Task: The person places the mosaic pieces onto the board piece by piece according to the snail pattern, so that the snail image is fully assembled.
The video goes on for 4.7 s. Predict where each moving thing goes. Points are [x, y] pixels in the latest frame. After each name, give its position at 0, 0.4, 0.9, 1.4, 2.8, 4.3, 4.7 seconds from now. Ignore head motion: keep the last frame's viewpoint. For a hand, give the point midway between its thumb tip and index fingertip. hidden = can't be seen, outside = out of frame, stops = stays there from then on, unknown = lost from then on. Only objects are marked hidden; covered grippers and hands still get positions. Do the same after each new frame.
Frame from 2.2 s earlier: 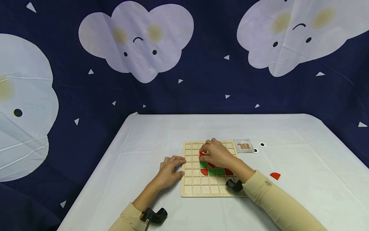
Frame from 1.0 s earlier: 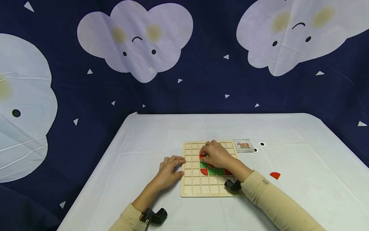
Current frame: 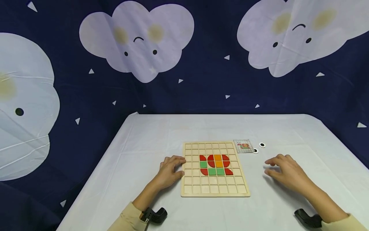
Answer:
red quarter-circle mosaic piece: [276, 175] [276, 175] [276, 175] [276, 175] [198, 156] stops
right hand: [266, 169] [274, 176] [278, 177] [278, 177] [199, 157] stops

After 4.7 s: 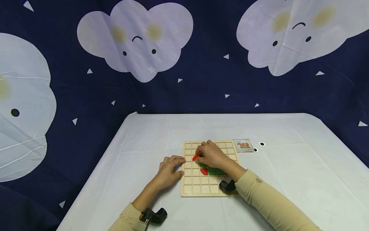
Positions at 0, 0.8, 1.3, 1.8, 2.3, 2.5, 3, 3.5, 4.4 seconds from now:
black and white eye piece: [255, 150] [255, 150] [255, 150] [256, 150] [256, 151] [249, 148] [247, 147] [218, 144] [202, 150]
right hand: [197, 159] [247, 144] [256, 150] [257, 151] [257, 151] [251, 150] [248, 148] [219, 146] [202, 151]

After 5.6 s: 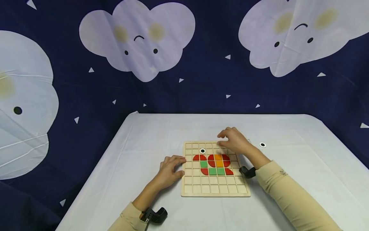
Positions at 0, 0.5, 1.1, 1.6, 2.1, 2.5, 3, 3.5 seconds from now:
black and white eye piece: [263, 144] [263, 145] [263, 145] [262, 145] [261, 144] [235, 139] [203, 145] [196, 148]
right hand: [219, 141] [257, 139] [264, 145] [264, 145] [262, 144] [237, 141] [205, 147] [196, 150]

